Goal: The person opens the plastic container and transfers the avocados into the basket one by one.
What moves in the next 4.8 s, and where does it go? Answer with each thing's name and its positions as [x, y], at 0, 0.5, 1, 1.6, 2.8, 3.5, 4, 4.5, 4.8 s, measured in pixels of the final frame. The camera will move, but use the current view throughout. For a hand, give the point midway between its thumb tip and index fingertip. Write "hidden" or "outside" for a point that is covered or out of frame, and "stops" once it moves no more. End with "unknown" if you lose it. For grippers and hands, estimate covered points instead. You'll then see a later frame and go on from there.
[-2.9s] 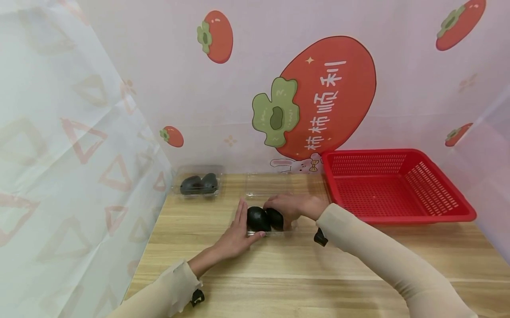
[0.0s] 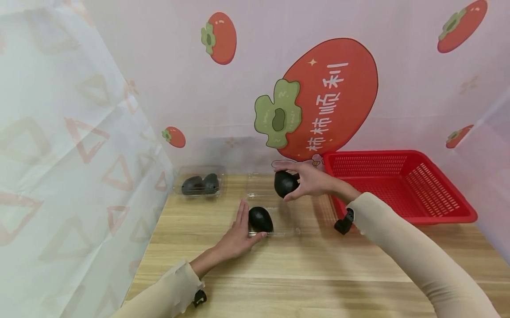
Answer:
dark avocado: [286, 184] [296, 171] [309, 159] [328, 150] [349, 160] [352, 170] [350, 174] [348, 178] [349, 179]
right hand: [279, 186] [290, 173] [303, 160] [323, 149] [345, 157] [348, 171] [346, 176] [345, 180] [346, 182]

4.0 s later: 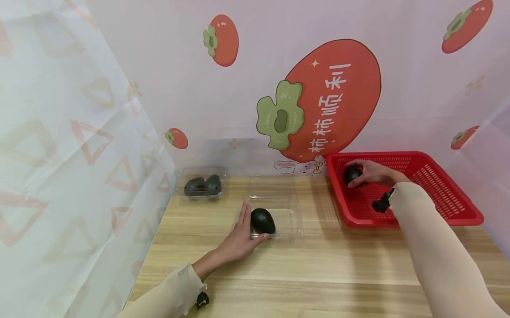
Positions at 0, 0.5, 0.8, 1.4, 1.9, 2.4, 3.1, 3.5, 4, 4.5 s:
dark avocado: [353, 175] [351, 179] [352, 181] [354, 183] stops
right hand: [349, 177] [348, 181] [349, 183] [352, 185] [352, 184] [353, 182] [345, 170] [339, 168] [322, 175] [308, 189]

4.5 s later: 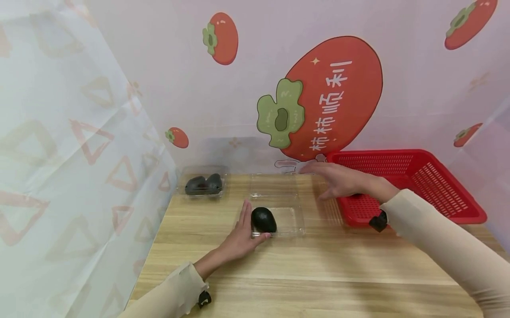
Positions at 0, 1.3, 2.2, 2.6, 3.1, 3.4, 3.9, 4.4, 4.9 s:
right hand: [309, 188] [280, 216] [271, 222] [268, 222] stops

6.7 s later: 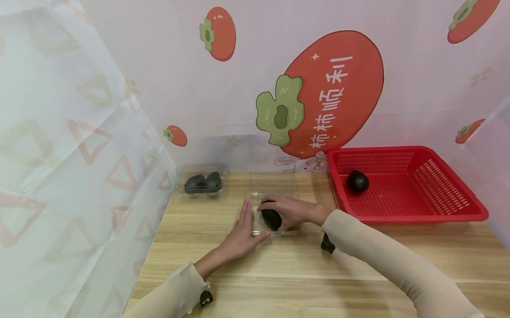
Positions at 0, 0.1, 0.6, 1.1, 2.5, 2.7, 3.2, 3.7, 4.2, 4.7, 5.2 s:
dark avocado: [272, 217] [272, 216] [272, 213] [275, 210] [283, 195] [286, 191] [294, 182] [304, 171] [317, 162] [330, 157] [342, 154]
right hand: [267, 224] [266, 224] [266, 218] [268, 215] [276, 199] [278, 196] [286, 185] [297, 174] [310, 165] [323, 158] [336, 155]

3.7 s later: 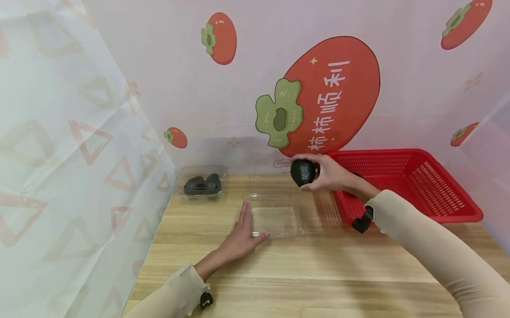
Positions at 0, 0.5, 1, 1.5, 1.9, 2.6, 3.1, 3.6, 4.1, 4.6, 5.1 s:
dark avocado: [303, 172] [315, 163] [328, 159] [339, 155] [350, 153] [365, 153] [373, 158] [376, 163] [378, 167] [380, 173] [379, 176]
right hand: [296, 175] [308, 166] [322, 159] [334, 157] [344, 155] [359, 155] [367, 161] [371, 166] [375, 171] [377, 177] [378, 180]

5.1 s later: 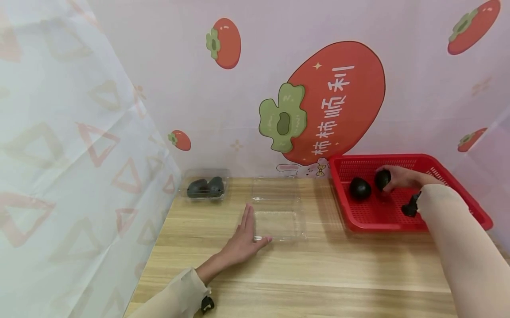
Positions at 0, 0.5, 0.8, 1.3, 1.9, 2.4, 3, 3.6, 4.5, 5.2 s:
dark avocado: [383, 180] [383, 184] [384, 185] [385, 187] [387, 190] stops
right hand: [383, 184] [382, 187] [383, 189] [382, 188] [380, 186] [382, 181] [378, 178] [380, 173] [364, 170] [343, 173]

